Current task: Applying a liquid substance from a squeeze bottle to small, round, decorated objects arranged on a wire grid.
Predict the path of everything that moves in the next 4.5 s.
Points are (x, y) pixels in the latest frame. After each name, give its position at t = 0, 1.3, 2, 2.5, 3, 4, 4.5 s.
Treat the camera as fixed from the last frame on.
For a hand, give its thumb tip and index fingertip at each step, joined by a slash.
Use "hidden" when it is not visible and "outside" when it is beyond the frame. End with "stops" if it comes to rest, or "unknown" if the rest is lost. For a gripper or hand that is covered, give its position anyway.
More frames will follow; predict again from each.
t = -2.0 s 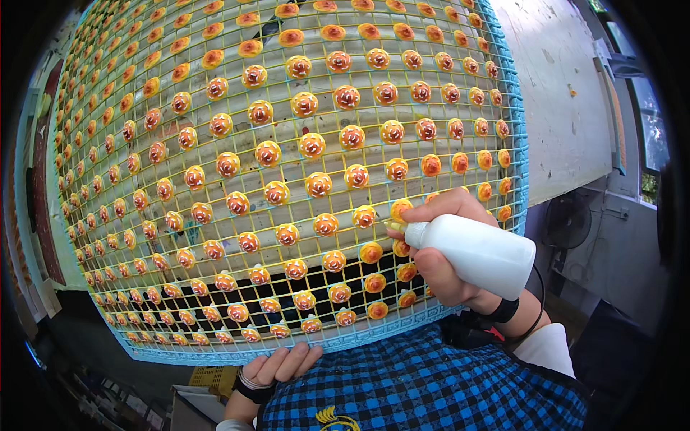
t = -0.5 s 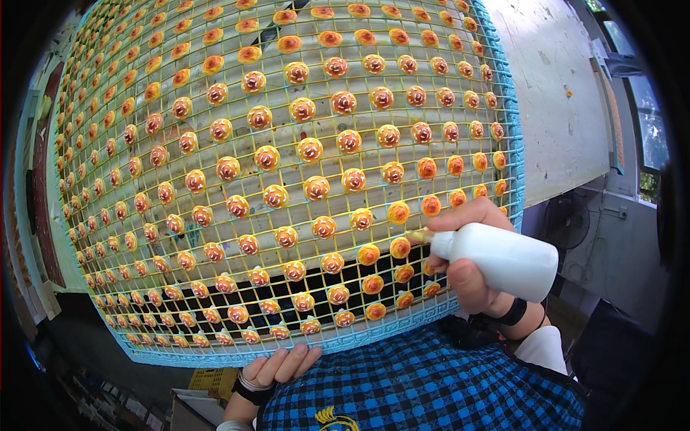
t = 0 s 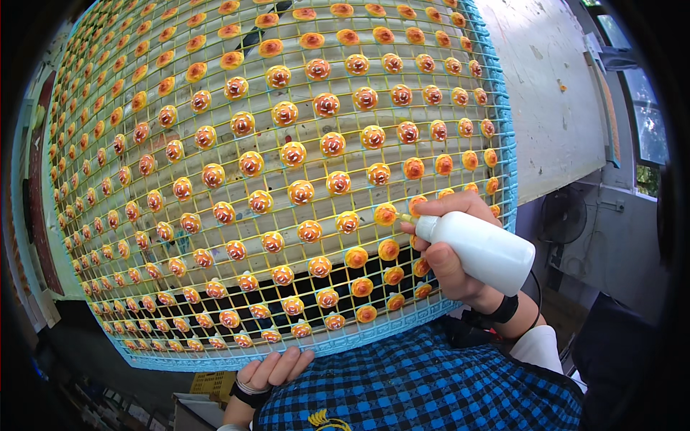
right hand: (425, 250)/(425, 214) (416, 258)/(421, 221) (424, 266)/(428, 230) (430, 260)/(430, 232) (438, 253)/(438, 231) (442, 246)/(438, 210) (431, 250)/(431, 206)

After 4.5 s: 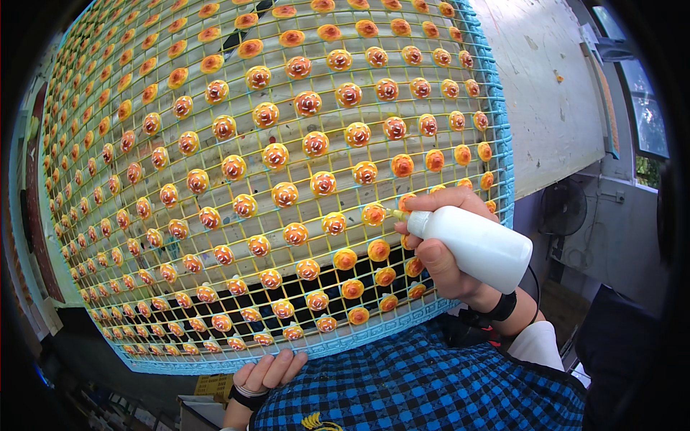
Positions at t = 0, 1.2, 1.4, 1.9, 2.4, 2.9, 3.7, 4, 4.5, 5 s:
white plastic squeeze bottle: (475, 246) (475, 250) (477, 247) (481, 249) (481, 251) (484, 248) (475, 254) (473, 254) (531, 224) (502, 194)
right hand: (421, 251)/(421, 203) (414, 258)/(418, 217) (415, 253)/(420, 215) (421, 255)/(423, 217) (421, 257)/(426, 221) (424, 251)/(425, 221) (414, 263)/(418, 219) (411, 265)/(416, 221) (490, 229)/(472, 184) (447, 189)/(445, 166)

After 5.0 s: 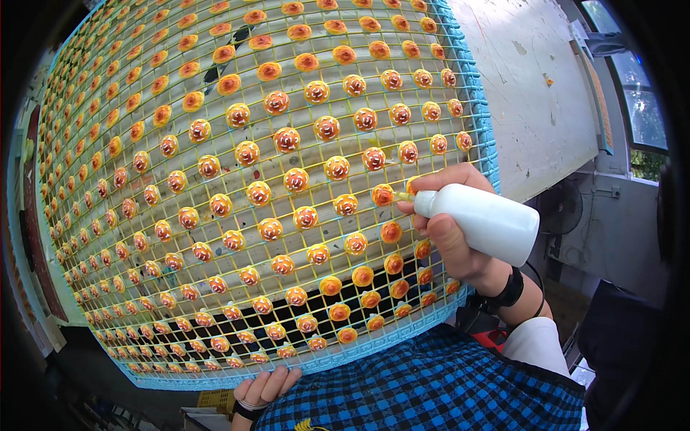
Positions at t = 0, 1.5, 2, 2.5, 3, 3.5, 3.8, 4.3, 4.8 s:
left hand: (308, 387)/(292, 367) (306, 388)/(292, 371) (305, 384)/(292, 366) (304, 385)/(291, 366) (300, 380)/(294, 367) (297, 381)/(293, 367) stops
right hand: (426, 219)/(425, 194) (418, 237)/(421, 216) (424, 226)/(428, 206) (428, 221)/(431, 210) (430, 216)/(432, 208) (431, 216)/(434, 199) (427, 214)/(430, 198) (435, 212)/(431, 189) (423, 213)/(424, 199)

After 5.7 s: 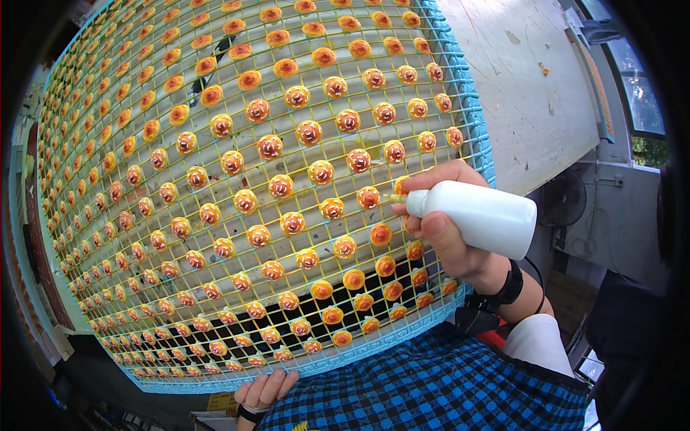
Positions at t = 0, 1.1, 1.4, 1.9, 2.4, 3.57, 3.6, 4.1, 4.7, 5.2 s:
white plastic squeeze bottle: (478, 217) (478, 218) (475, 223) (474, 222) (477, 219) (474, 230) (478, 231) (479, 260) (470, 255) (468, 257)
right hand: (417, 218)/(417, 197) (416, 223)/(415, 201) (418, 229)/(417, 208) (414, 226)/(415, 210) (417, 219)/(419, 203) (415, 236)/(417, 213) (418, 237)/(419, 214) (423, 264)/(423, 236) (414, 256)/(416, 231) (410, 262)/(413, 237)

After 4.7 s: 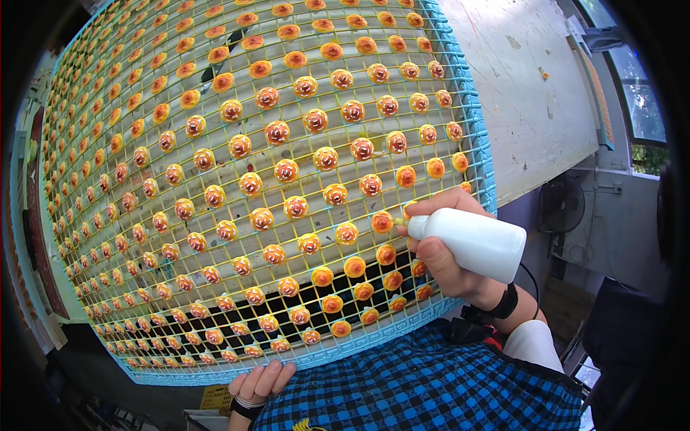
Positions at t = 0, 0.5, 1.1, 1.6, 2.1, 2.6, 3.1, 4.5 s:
white plastic squeeze bottle: (472, 242) (470, 244) (469, 248) (483, 250) (477, 251) (488, 242) (484, 239) (480, 239)
right hand: (417, 243)/(419, 219) (413, 248)/(416, 224) (414, 254)/(416, 230) (429, 256)/(429, 233) (424, 254)/(427, 235) (435, 244)/(437, 226) (430, 240)/(435, 234) (427, 242)/(426, 220)

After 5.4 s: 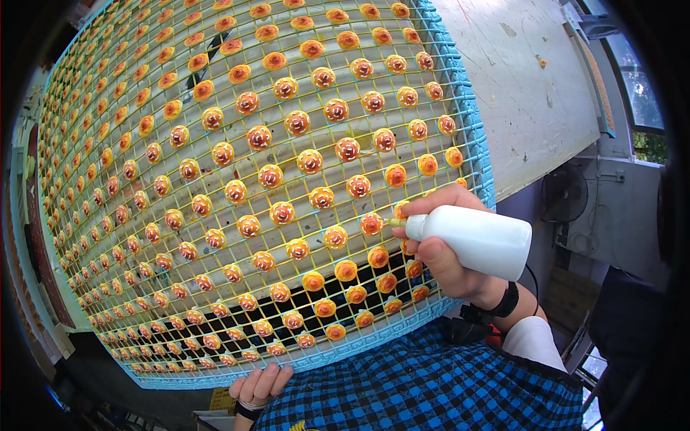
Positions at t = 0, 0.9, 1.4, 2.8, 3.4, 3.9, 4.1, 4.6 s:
white plastic squeeze bottle: (474, 240) (475, 243) (476, 247) (479, 249) (467, 250) (513, 195) (500, 196) (487, 196)
right hand: (415, 244)/(414, 220) (419, 250)/(417, 225) (419, 254)/(417, 229) (422, 255)/(421, 232) (407, 260)/(410, 229) (472, 194)/(455, 161) (451, 197)/(442, 170) (431, 196)/(432, 174)

